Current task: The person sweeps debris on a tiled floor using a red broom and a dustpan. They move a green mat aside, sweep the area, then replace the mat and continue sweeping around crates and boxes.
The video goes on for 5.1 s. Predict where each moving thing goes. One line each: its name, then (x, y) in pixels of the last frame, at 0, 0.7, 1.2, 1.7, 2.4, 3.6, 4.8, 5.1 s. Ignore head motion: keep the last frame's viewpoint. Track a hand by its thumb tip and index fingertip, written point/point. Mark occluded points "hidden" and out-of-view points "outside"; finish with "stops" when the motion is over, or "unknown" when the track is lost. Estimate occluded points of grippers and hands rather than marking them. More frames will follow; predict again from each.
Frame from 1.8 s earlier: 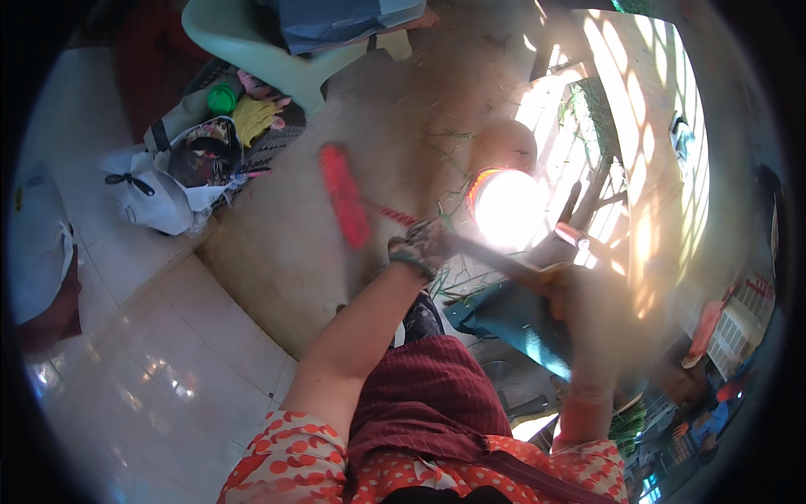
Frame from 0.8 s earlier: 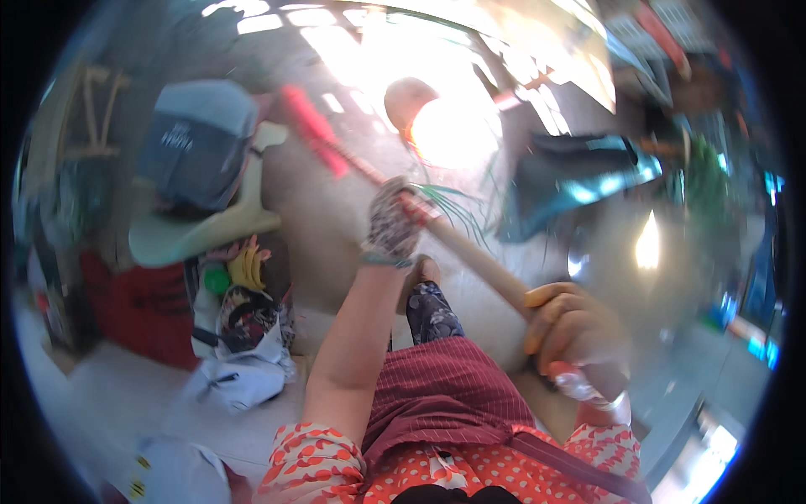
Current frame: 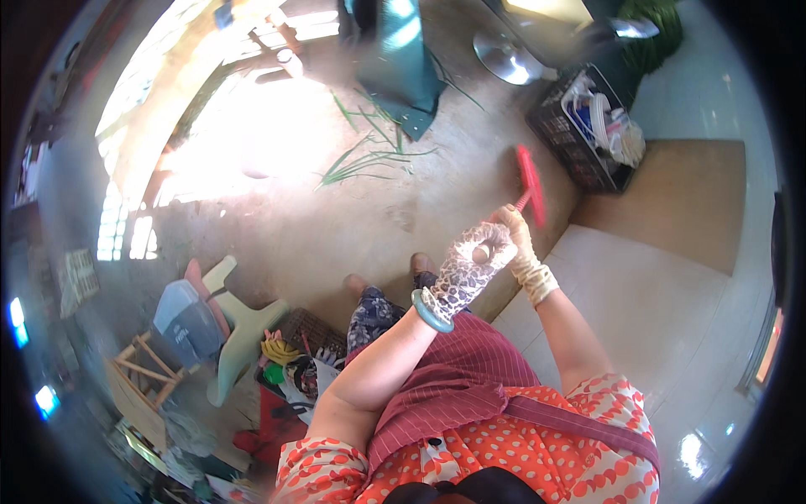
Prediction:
red broom with polka-dot handle: (519, 205) (375, 224) (396, 257) (266, 266) (223, 270) (205, 327) (145, 218) (134, 254)
left hand: (509, 252)/(508, 236) (271, 289)/(269, 285) (282, 309)/(280, 302) (167, 358)/(165, 346) (159, 374)/(155, 363) (148, 400)/(155, 405) (209, 338)/(214, 340) (244, 373)/(246, 374)
right hand: (492, 219)/(496, 220) (323, 254)/(326, 252) (345, 275)/(349, 272) (227, 304)/(227, 297) (197, 316)/(198, 306) (239, 360)/(236, 360) (146, 215)/(150, 216) (133, 243)/(139, 247)

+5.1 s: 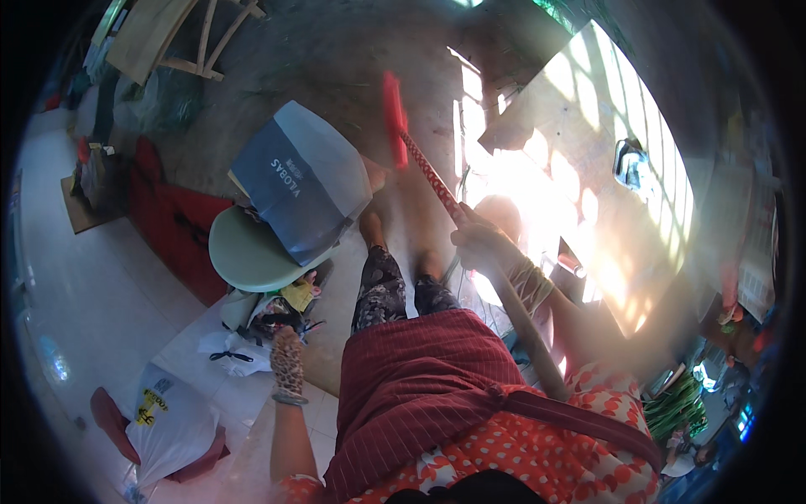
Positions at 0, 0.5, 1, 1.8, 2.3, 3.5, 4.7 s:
red broom with polka-dot handle: (443, 194) (396, 135) (409, 88) (406, 65) (440, 54) (443, 89) (502, 11)
left hand: (297, 338)/(291, 329) (261, 295)/(252, 277) (261, 317)/(249, 295) (257, 317)/(245, 293) (257, 322)/(247, 296) (259, 320)/(248, 297) (268, 302)/(250, 287)
right hand: (468, 226)/(453, 209) (433, 163)/(433, 161) (457, 85)/(464, 92) (461, 66)/(464, 67) (494, 52)/(487, 44) (503, 66)/(509, 64) (543, 0)/(555, 8)

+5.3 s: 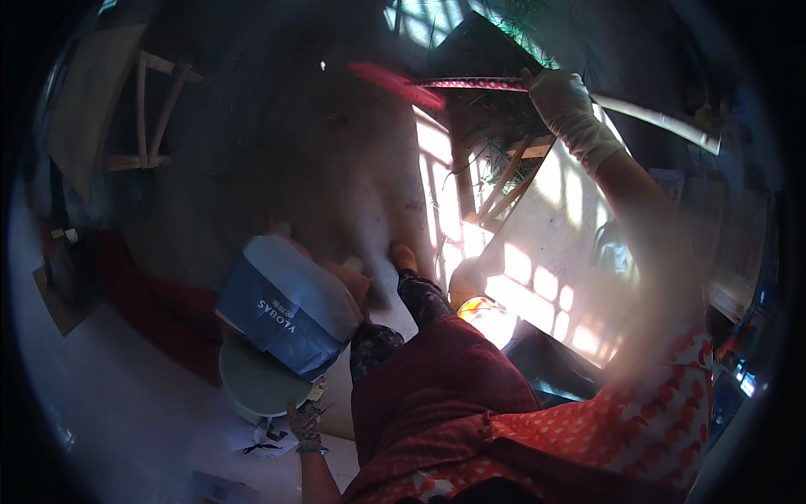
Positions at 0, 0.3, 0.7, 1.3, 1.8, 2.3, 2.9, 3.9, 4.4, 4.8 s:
red broom with polka-dot handle: (497, 84) (464, 221) (467, 391) (458, 366) (444, 377) (420, 390) (427, 394) (444, 284) (440, 282) (422, 271)
white bucket with red and yellow label: (486, 321) (486, 321) (486, 321) (486, 321) (486, 321) (445, 351) (468, 358) (351, 321) (337, 230) (312, 222)
left hand: (310, 406)/(298, 397) (299, 380)/(289, 367) (294, 377)/(291, 365) (321, 397)/(322, 386) (443, 361)/(451, 347) (466, 377)/(475, 372) (464, 382)/(465, 379) (329, 384)/(333, 385) (318, 296)/(322, 288) (303, 282)/(303, 273)
right hand: (532, 86)/(536, 81) (519, 314)/(521, 292) (479, 455)/(487, 443) (465, 416)/(472, 406) (448, 426)/(457, 416) (416, 428)/(428, 420) (424, 446)/(438, 436) (445, 325)/(446, 315) (439, 337)/(448, 321) (420, 337)/(433, 317)

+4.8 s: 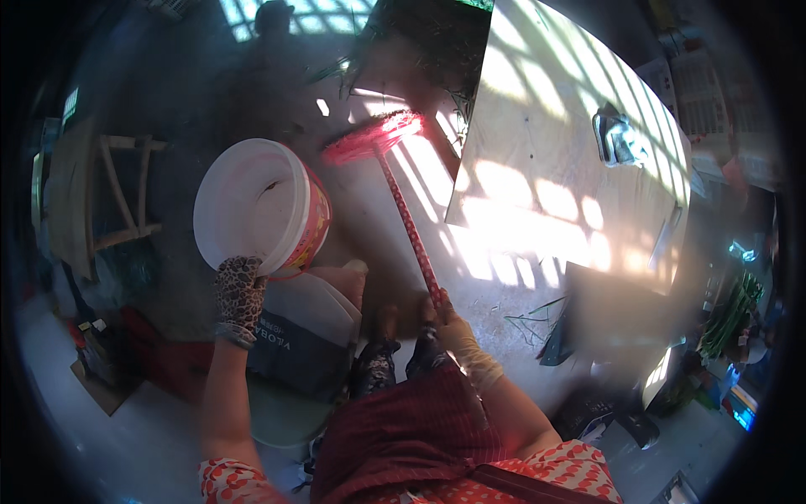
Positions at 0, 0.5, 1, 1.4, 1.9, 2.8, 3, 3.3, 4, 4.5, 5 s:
red broom with polka-dot handle: (413, 236) (354, 146) (290, 95) (388, 82) (428, 67) (436, 70) stops
white bucket with red and yellow label: (262, 210) (251, 227) (266, 234) (294, 258) (317, 260) stops
dark green mat: (604, 315) (604, 315) (604, 315) (604, 315) (604, 315) (604, 315) (604, 315) (604, 315) (641, 353) (667, 373) (647, 377)
left hand: (264, 275)/(258, 264) (272, 274)/(265, 263) (294, 267)/(293, 260) (326, 284)/(320, 277) (336, 318)/(329, 313) (328, 326)/(325, 315) (347, 341)/(341, 326) (424, 326)/(420, 309) (627, 347)/(627, 338) (652, 384)/(658, 367) (640, 398)/(643, 385)
right hand: (436, 315)/(444, 287) (426, 241)/(422, 206) (353, 115)/(335, 93) (507, 37)/(502, 32) (502, 64)/(491, 48) (531, 320)/(535, 300) (515, 420)/(513, 407) (570, 415)/(566, 410) (656, 344)/(650, 342) (672, 386)/(669, 385) (662, 390)/(658, 388)

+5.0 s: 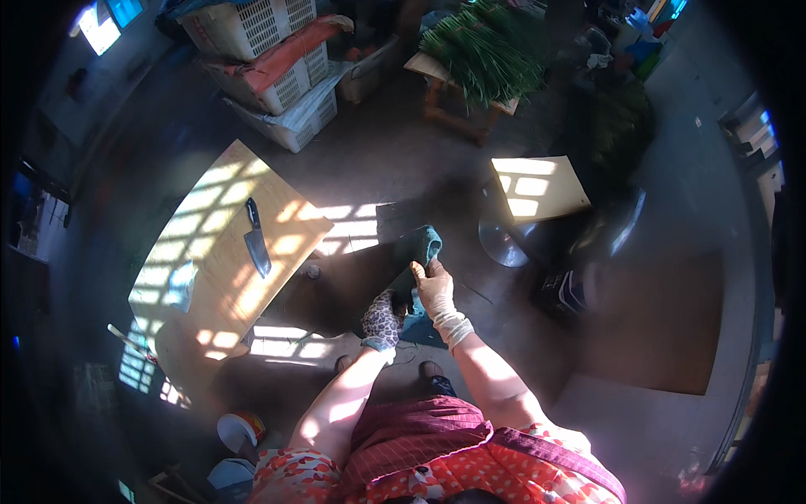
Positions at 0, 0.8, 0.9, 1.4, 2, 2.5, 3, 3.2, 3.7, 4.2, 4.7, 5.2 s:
dark green mat: (409, 271) (391, 296) (384, 301) (405, 273) (393, 231) (387, 289) (354, 361) (340, 392) (347, 458) (398, 458) (420, 440) (420, 468)
left hand: (405, 304)/(393, 293) (366, 295)/(359, 297) (344, 298)/(340, 297) (297, 285)/(288, 280) (316, 308)/(314, 304) (294, 345)/(292, 338) (267, 426)/(264, 419) (263, 449)/(257, 443) (383, 450)/(368, 475) (430, 482)/(421, 480) (471, 476)/(464, 475) (479, 496)/(468, 500)
right hand: (413, 265)/(420, 264) (405, 306)/(405, 299) (422, 279)/(423, 275) (488, 170)/(483, 163) (472, 146)/(464, 141) (454, 176)/(448, 170) (401, 251)/(395, 241) (344, 318)/(334, 307) (324, 474)/(323, 473) (404, 434)/(387, 429) (389, 417)/(387, 412) (304, 475)/(296, 475)

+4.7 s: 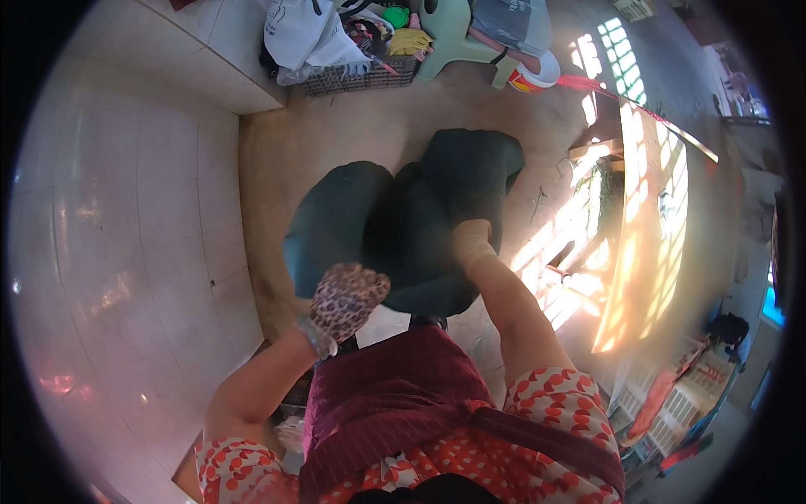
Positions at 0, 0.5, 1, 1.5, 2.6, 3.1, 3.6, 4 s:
dark green mat: (405, 227) (429, 245) (307, 268) (278, 271) (351, 260) (354, 270) (360, 269) (358, 260)
left hand: (371, 294)/(378, 283) (384, 332)/(387, 308) (283, 357)/(280, 348) (236, 328)/(228, 327) (398, 316)/(396, 327) (380, 329)/(377, 331) (370, 350)/(354, 355) (398, 308)/(376, 306)
right hand: (463, 235)/(465, 236) (571, 157)/(572, 144) (310, 79)/(310, 77) (291, 251)/(291, 242) (404, 229)/(405, 215) (392, 253)/(392, 251) (393, 223)/(393, 222) (410, 172)/(422, 160)

